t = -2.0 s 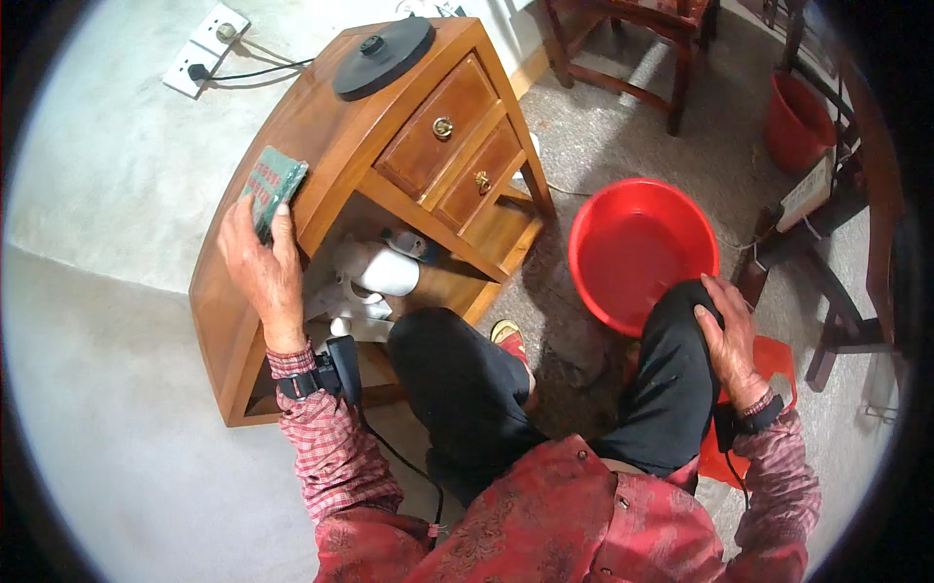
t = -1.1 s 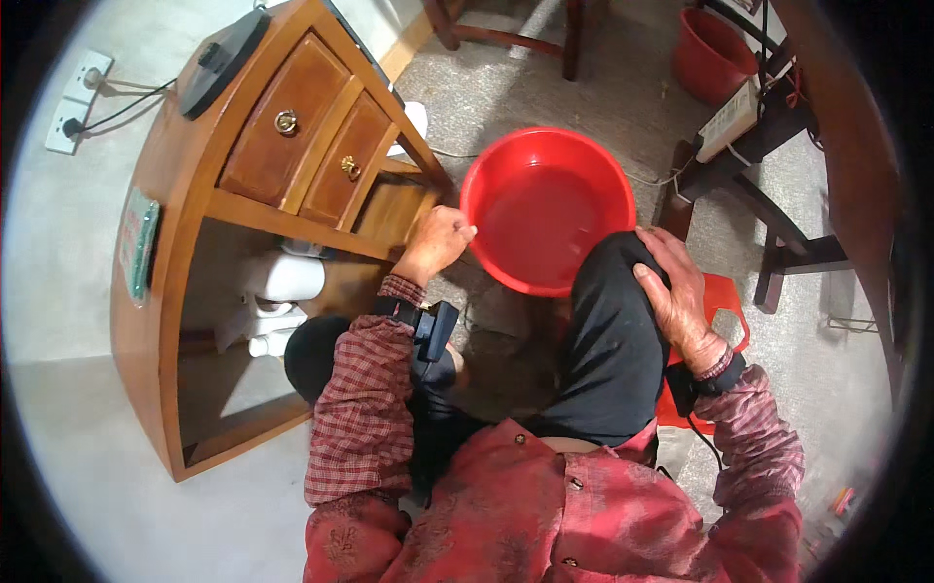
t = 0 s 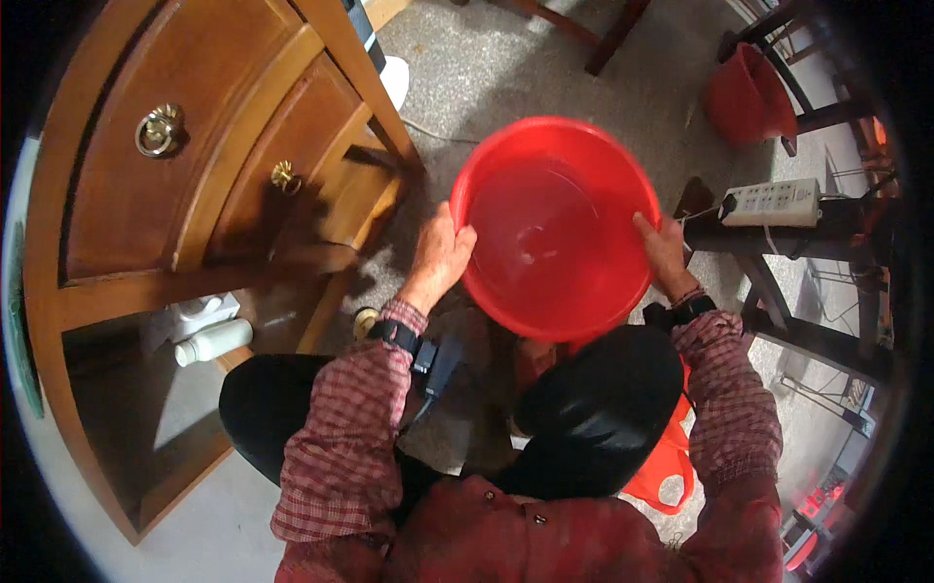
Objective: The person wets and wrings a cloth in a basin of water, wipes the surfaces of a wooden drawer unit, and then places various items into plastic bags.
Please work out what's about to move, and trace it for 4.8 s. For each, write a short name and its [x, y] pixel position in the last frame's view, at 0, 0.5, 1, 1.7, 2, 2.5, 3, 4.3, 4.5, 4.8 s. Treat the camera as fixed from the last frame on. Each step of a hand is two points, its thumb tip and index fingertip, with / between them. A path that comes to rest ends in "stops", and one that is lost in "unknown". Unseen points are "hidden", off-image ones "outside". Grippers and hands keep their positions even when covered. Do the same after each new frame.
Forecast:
grey cleaning cloth: [461, 332] [461, 332] [461, 338] [515, 174] [546, 217] [539, 240] [538, 203] [546, 217] [550, 210] [520, 233]
left hand: [467, 227]/[455, 215] [455, 217]/[465, 231] [461, 341]/[455, 328] [513, 176]/[490, 132] [533, 238]/[536, 205] [538, 226]/[546, 225] [539, 173]/[542, 167] [529, 216]/[532, 203] [526, 224]/[518, 214] [525, 223]/[507, 211]
right hand: [634, 216]/[638, 214] [649, 206]/[649, 209] [651, 202]/[647, 202] [639, 198]/[644, 202] [644, 204]/[646, 206] [644, 199]/[657, 187] [541, 187]/[543, 197] [560, 203]/[559, 198] [569, 187]/[571, 184] [537, 236]/[535, 232]

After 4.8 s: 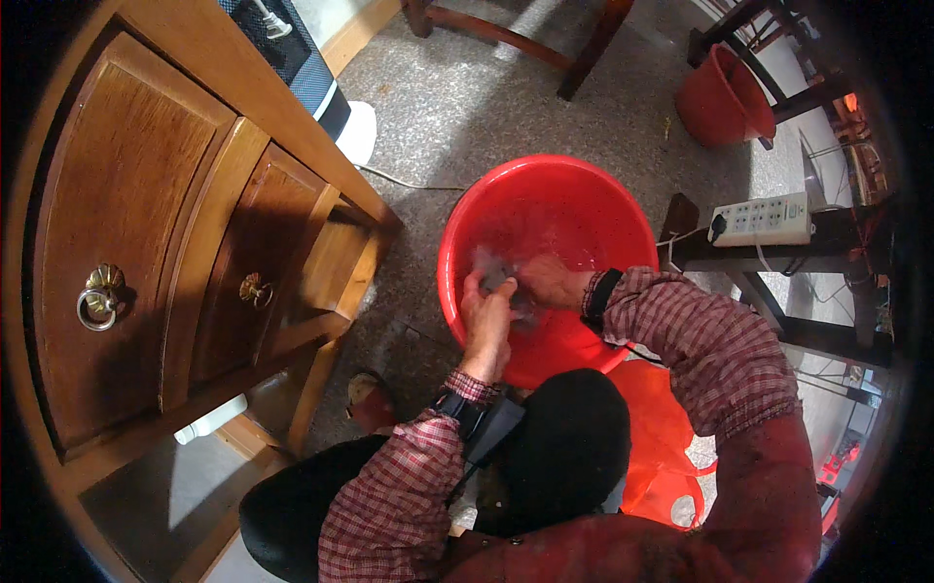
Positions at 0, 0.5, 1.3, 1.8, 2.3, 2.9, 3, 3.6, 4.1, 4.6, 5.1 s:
grey cleaning cloth: [505, 286] [584, 206] [514, 257] [529, 298] [534, 263] [568, 295] [571, 295] [578, 276] [567, 282] [591, 289] [568, 273]
left hand: [510, 279]/[489, 265] [515, 281]/[498, 273] [522, 279]/[506, 282] [512, 265]/[523, 250] [513, 275]/[498, 265] [519, 241]/[558, 249] [525, 238]/[562, 247] [538, 238]/[581, 251] [565, 259]/[593, 258] [579, 260]/[613, 275] [575, 278]/[563, 265]
right hand: [522, 281]/[518, 277] [619, 222]/[604, 216] [528, 280]/[530, 277] [551, 319]/[548, 302] [546, 239]/[550, 236] [592, 340]/[590, 325] [602, 350]/[599, 334] [623, 226]/[611, 228] [588, 208]/[578, 232] [607, 206]/[563, 234] [553, 266]/[544, 236]

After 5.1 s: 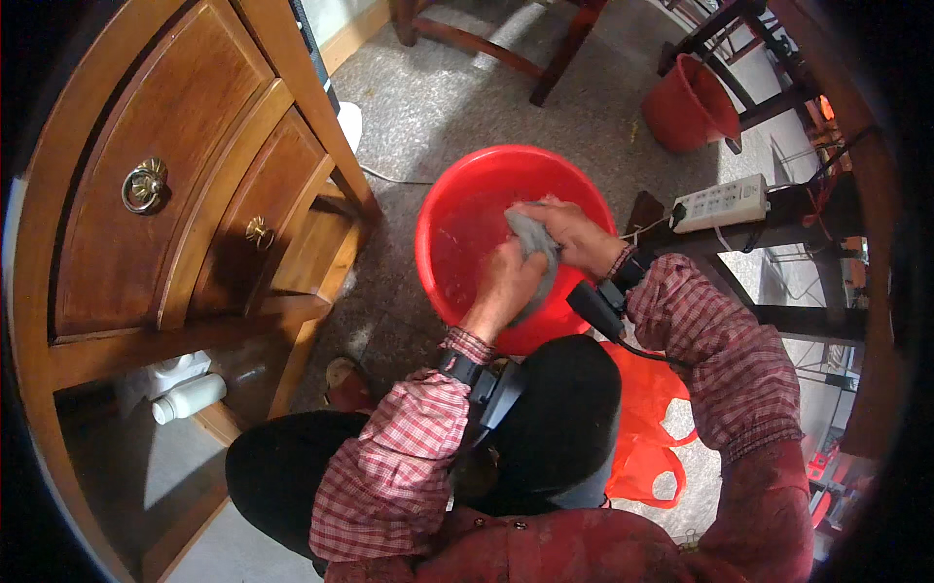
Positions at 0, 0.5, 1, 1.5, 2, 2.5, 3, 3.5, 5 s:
grey cleaning cloth: [534, 251] [527, 225] [573, 242] [566, 250] [547, 230] [550, 239] [589, 235] [611, 251] [580, 245]
left hand: [541, 255]/[530, 246] [526, 255]/[511, 231] [567, 262]/[551, 216] [534, 222]/[579, 237] [556, 264]/[537, 234] [543, 267]/[530, 229] [519, 198]/[584, 240] [609, 274]/[624, 262] [506, 188]/[552, 212]
right hand: [520, 243]/[511, 216] [510, 187]/[505, 209] [566, 199]/[546, 209] [581, 203]/[566, 183] [535, 205]/[527, 203] [524, 209]/[524, 217] [616, 189]/[604, 162] [614, 187]/[576, 170] [626, 193]/[595, 187]

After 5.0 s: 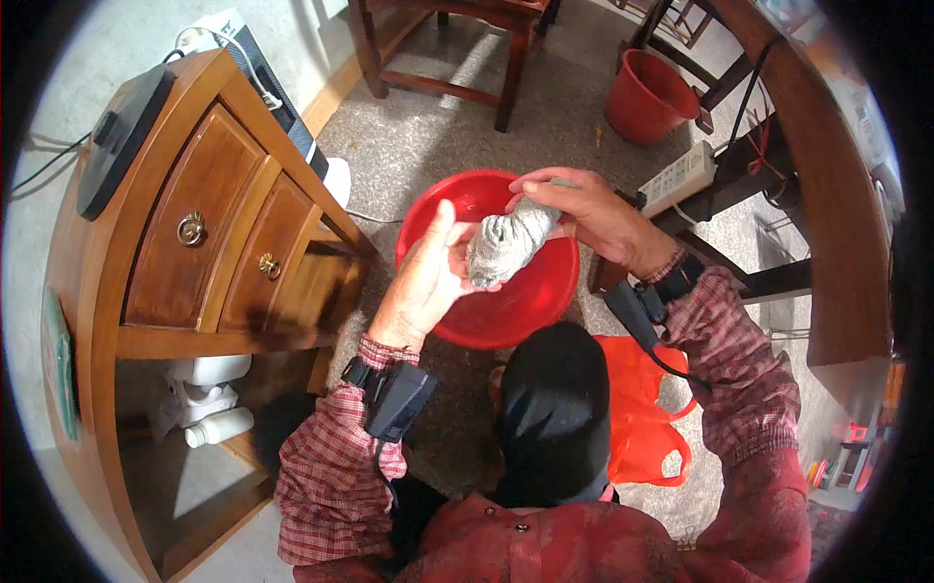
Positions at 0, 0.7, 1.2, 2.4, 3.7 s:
grey cleaning cloth: [511, 239] [508, 244] [514, 249] [571, 239] [641, 249]
left hand: [440, 206]/[491, 219] [515, 255]/[524, 261] [532, 263]/[515, 259] [411, 277]/[414, 285] [445, 357]/[443, 361]
right hand: [532, 187]/[514, 190] [493, 218]/[489, 214] [494, 233]/[487, 229] [590, 201]/[591, 198] [661, 259]/[668, 234]

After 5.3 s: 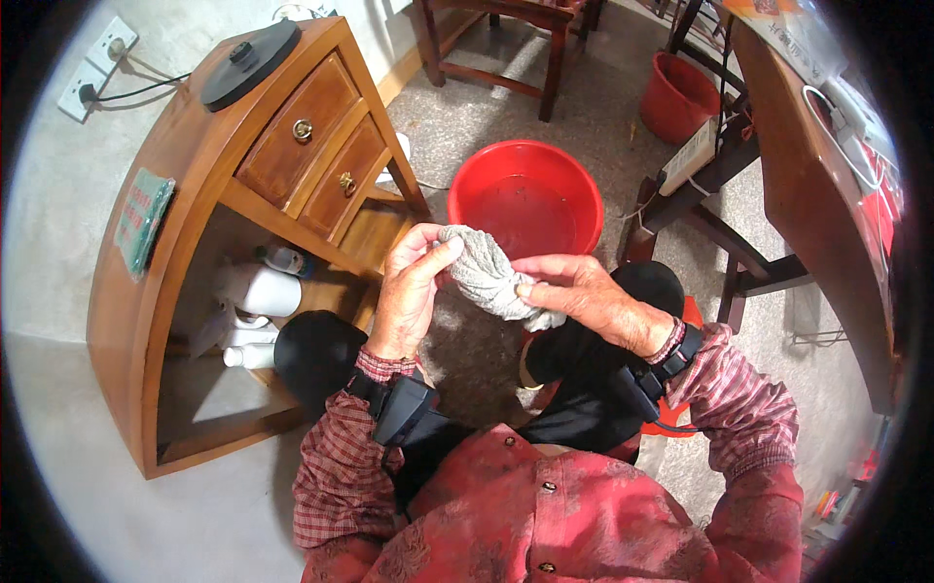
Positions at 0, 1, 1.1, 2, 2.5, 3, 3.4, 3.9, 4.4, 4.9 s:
grey cleaning cloth: [490, 275] [572, 144] [573, 142] [403, 220] [288, 153] [326, 133] [352, 111] [375, 51] [379, 205] [384, 107]
left hand: [454, 240]/[457, 235] [457, 294]/[464, 299] [456, 290]/[464, 295] [395, 221]/[388, 191] [312, 178]/[311, 156] [350, 159]/[357, 149] [381, 134]/[380, 125] [377, 63]/[376, 57] [402, 191]/[408, 189] [395, 126]/[393, 125]
right hand: [522, 293]/[509, 274] [612, 167]/[622, 184] [616, 160]/[625, 178] [608, 247]/[601, 219] [622, 277]/[625, 255] [618, 270]/[622, 252] [613, 270]/[615, 253] [614, 268]/[617, 252] [618, 267]/[619, 252] [610, 267]/[611, 251]

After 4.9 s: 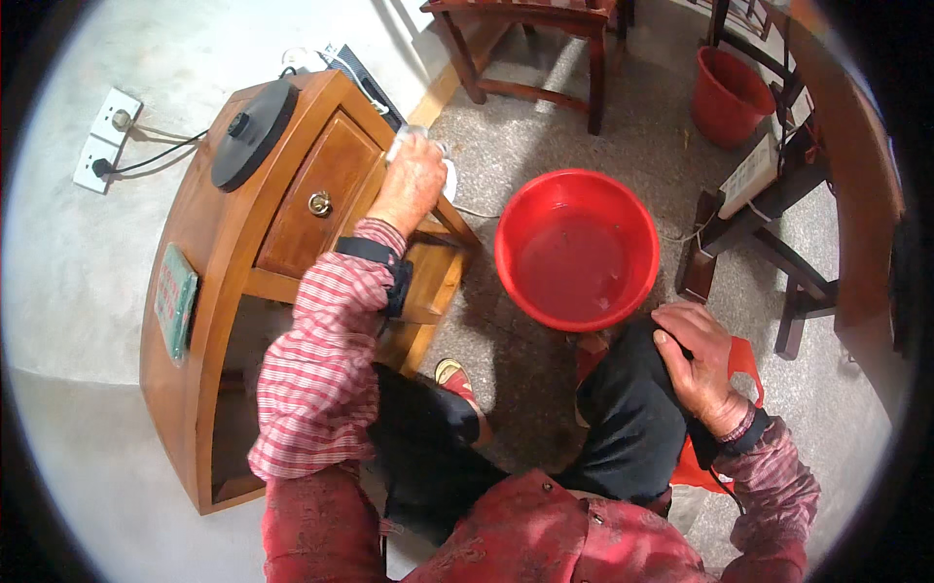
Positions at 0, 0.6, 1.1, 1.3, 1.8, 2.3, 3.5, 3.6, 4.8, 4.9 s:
grey cleaning cloth: [419, 150] [428, 231] [359, 314] [335, 263] [375, 286] [284, 255] [391, 291] [402, 284] [462, 251] [461, 253]
left hand: [433, 171]/[431, 168] [430, 264]/[424, 258] [370, 329]/[370, 326] [332, 306]/[334, 283] [363, 318]/[365, 307] [288, 290]/[284, 279] [391, 284]/[388, 280] [393, 282]/[391, 279] [485, 243]/[484, 222] [485, 248]/[485, 228]

